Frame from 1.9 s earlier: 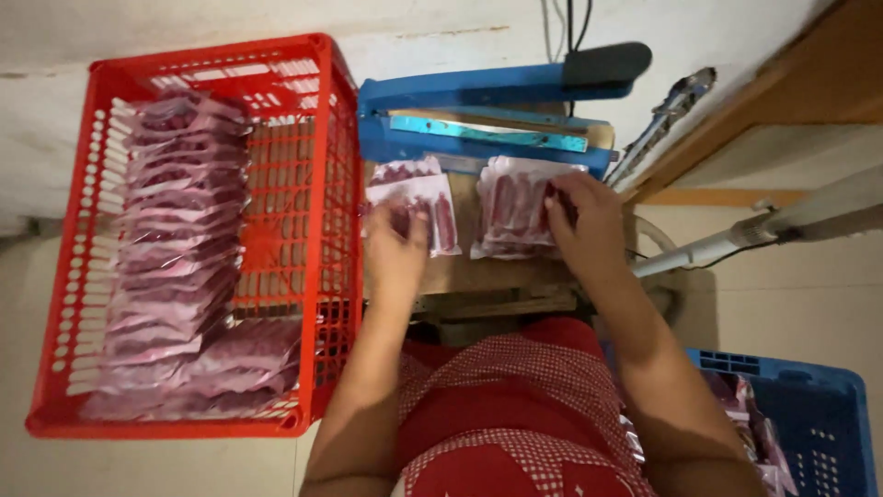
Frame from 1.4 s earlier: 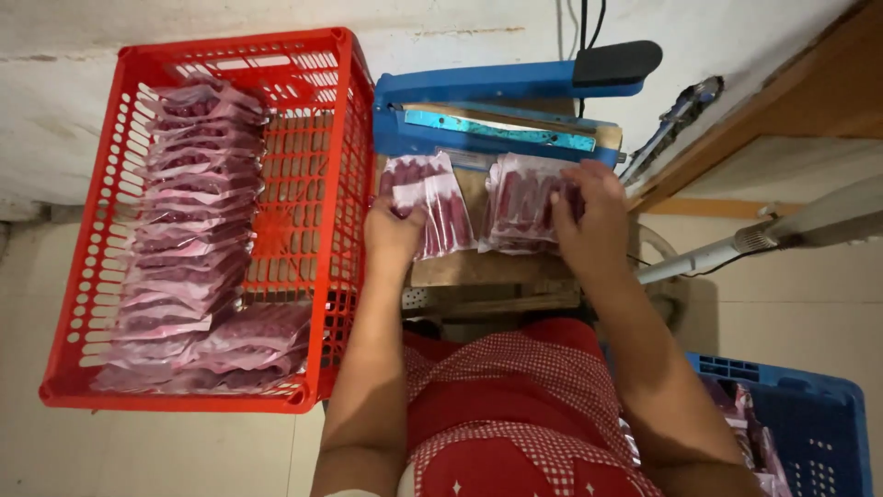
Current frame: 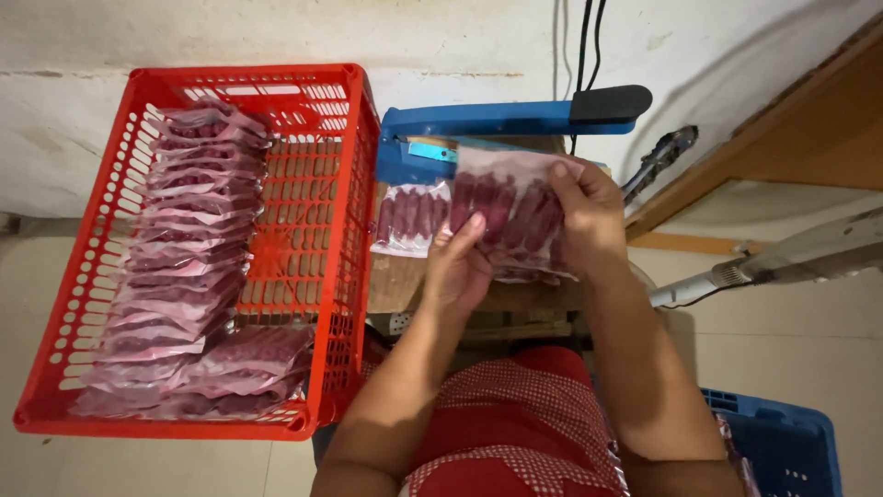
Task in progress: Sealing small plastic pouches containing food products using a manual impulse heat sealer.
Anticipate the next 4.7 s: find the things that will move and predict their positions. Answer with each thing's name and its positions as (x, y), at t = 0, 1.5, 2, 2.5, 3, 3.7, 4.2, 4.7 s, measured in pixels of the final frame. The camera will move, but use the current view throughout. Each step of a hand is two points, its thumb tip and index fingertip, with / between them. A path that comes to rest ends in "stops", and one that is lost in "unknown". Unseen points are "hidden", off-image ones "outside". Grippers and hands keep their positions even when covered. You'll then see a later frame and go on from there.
blue heat sealer lever with black handle: (517, 116) (509, 136) (513, 132) (518, 121) (513, 130) (523, 116) stops
clear pouch of red sausages: (504, 207) (514, 174) (514, 179) (515, 175) (517, 177) (469, 239) (438, 293) (433, 294)
clear pouch of red sausages: (413, 217) (413, 217) (413, 217) (413, 217) (413, 217) (413, 217) (417, 213) (401, 201)
left hand: (481, 214)/(473, 200) (496, 181)/(492, 177) (494, 185)/(488, 179) (495, 182)/(490, 177) (497, 179)/(492, 158) (448, 250)/(444, 254) (425, 306)/(415, 294) (420, 300)/(414, 297)
right hand: (560, 161)/(546, 162) (605, 121)/(589, 97) (611, 111)/(595, 98) (628, 86)/(614, 69) (624, 121)/(598, 96) (557, 174)/(555, 162) (453, 204)/(465, 196) (426, 167)/(431, 166)

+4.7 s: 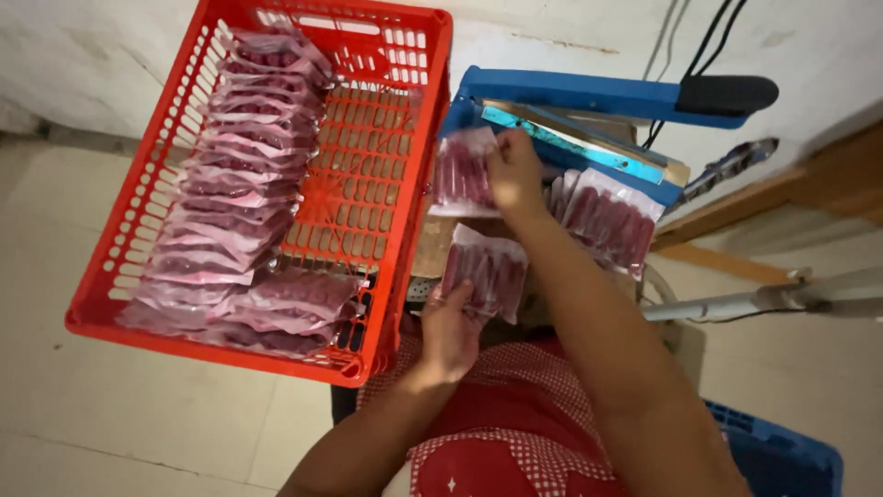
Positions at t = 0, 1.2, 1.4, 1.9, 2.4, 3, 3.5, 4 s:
clear pouch of red sausages: (484, 273) (515, 176) (518, 170) hidden hidden hidden hidden hidden
clear pouch of red sausages: (466, 173) (585, 192) (589, 186) (610, 202) (620, 219) (624, 205) (599, 191) (591, 159)
left hand: (468, 277)/(461, 274) (530, 181)/(520, 160) (531, 176)/(527, 152) (547, 186)/(539, 166) (577, 190)/(572, 174) (516, 202)/(534, 178) (569, 180)/(562, 159) (568, 150)/(553, 139)
right hand: (492, 142)/(496, 141) (672, 147)/(661, 140) (613, 179)/(623, 147) (632, 156)/(637, 142) (624, 189)/(614, 186) (650, 176)/(637, 169) (627, 156)/(622, 162) (645, 143)/(641, 143)

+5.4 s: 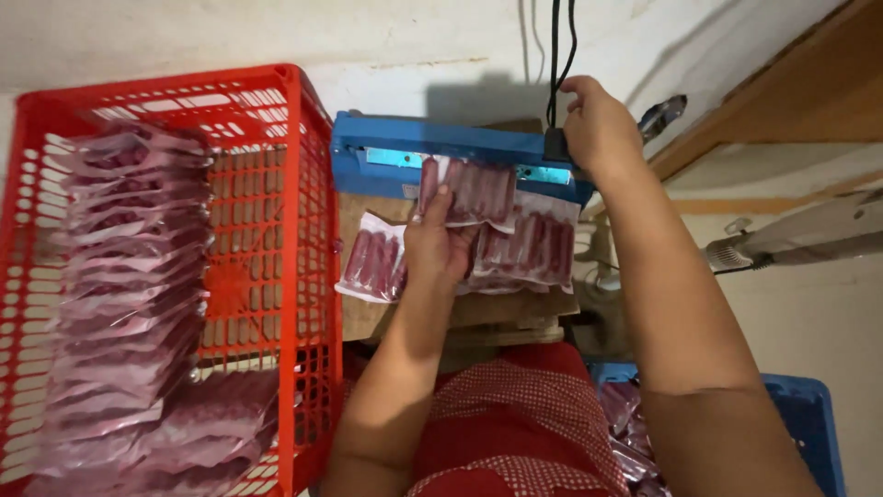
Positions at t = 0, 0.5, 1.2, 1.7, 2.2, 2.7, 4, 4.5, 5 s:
blue heat sealer lever with black handle: (472, 141) (492, 127) (465, 142) (479, 161) (454, 224) (454, 281) stops
clear pouch of red sausages: (473, 192) (475, 186) (475, 191) (476, 192) (475, 187) (442, 217) hidden hidden hidden
stack of sausage pouches: (524, 248) (524, 248) (524, 248) (524, 248) (524, 248) (524, 248) (566, 332) hidden hidden
left hand: (451, 186)/(434, 165) (452, 191)/(435, 164) (452, 191)/(431, 162) (454, 188)/(443, 174) (452, 191)/(440, 177) (424, 229)/(401, 193) (525, 334)/(505, 300) outside/(778, 475) (496, 333)/(512, 285)
right hand: (587, 120)/(565, 89) (593, 46)/(584, 18) (594, 123)/(582, 99) (599, 108)/(596, 91) (613, 137)/(634, 95) (606, 300)/(626, 270) (602, 367)/(601, 317) unknown

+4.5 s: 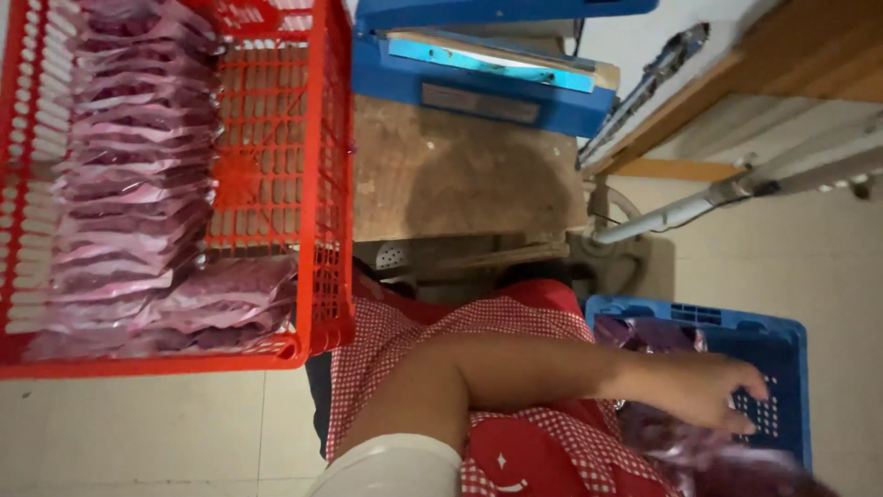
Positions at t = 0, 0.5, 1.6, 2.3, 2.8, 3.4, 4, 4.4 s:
bunch of pink sausage pouches: (228, 297) (228, 297) (220, 303) (203, 291) (216, 290) (200, 287) (98, 265) (247, 110)
left hand: (758, 424)/(765, 389) (520, 205)/(542, 151) (217, 349)/(243, 321) (197, 302)/(234, 283) (215, 339)/(211, 330) (179, 326)/(207, 314) (62, 262)/(73, 251) (218, 53)/(187, 51)

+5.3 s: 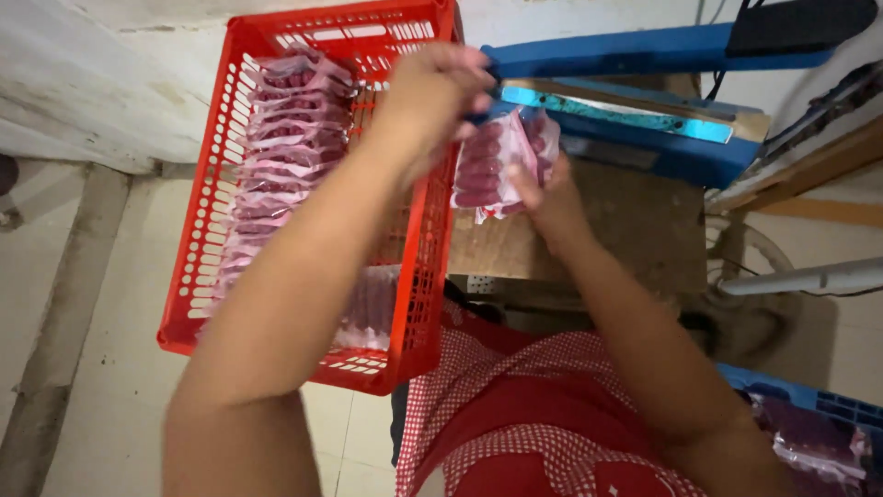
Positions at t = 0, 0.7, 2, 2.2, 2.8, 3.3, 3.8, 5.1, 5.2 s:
clear pouch of red sausages: (370, 306) (360, 305) (353, 305) (350, 304) (335, 165) (535, 160) (726, 137) (616, 133) (611, 122)
left hand: (480, 83)/(487, 69) (360, 297)/(383, 259) (362, 324)/(385, 312) (366, 319)/(372, 298) (314, 193)/(289, 177) (491, 136)/(486, 128) (706, 63)/(706, 59) (588, 125)/(579, 131) (588, 113)/(582, 121)
right hand: (512, 161)/(520, 133) (506, 169)/(520, 127) (543, 203)/(555, 166) (552, 204)/(567, 166) (449, 218)/(458, 132) (607, 120)/(597, 117) (748, 170)/(751, 134) (647, 127)/(654, 114) (652, 126)/(668, 109)

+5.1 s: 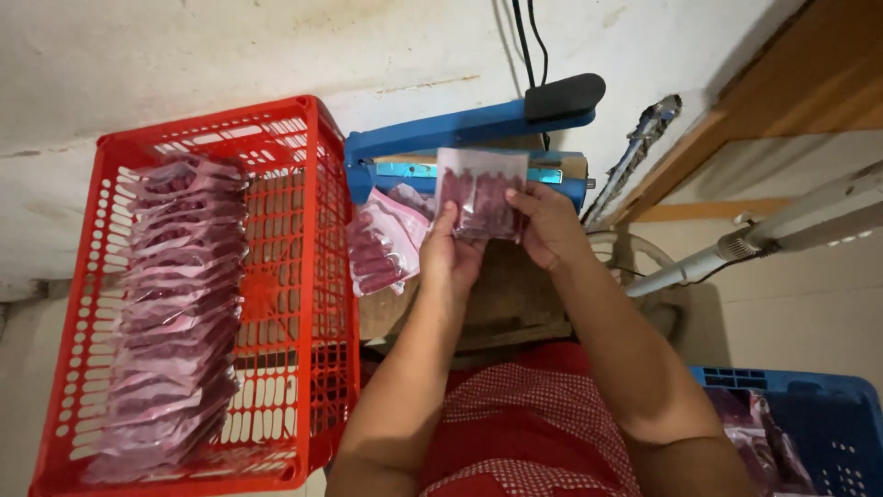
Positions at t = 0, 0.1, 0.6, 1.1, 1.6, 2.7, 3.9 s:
blue heat sealer lever with black handle: (477, 123) (477, 123) (477, 123) (472, 128) (466, 136) (470, 134) (478, 107)
clear pouch of red sausages: (481, 193) (476, 185) (481, 175) (479, 182) (478, 185) (480, 185) (493, 203)
left hand: (455, 192)/(452, 196) (451, 182)/(452, 188) (454, 174)/(458, 173) (451, 182)/(446, 167) (448, 182)/(449, 177) (452, 186)/(451, 179) (470, 200)/(470, 199)
right hand: (497, 189)/(503, 177) (503, 186)/(514, 170) (611, 104)/(615, 100) (561, 83)/(575, 59) (573, 110)/(551, 82) (577, 109)/(555, 79) (517, 210)/(538, 181)

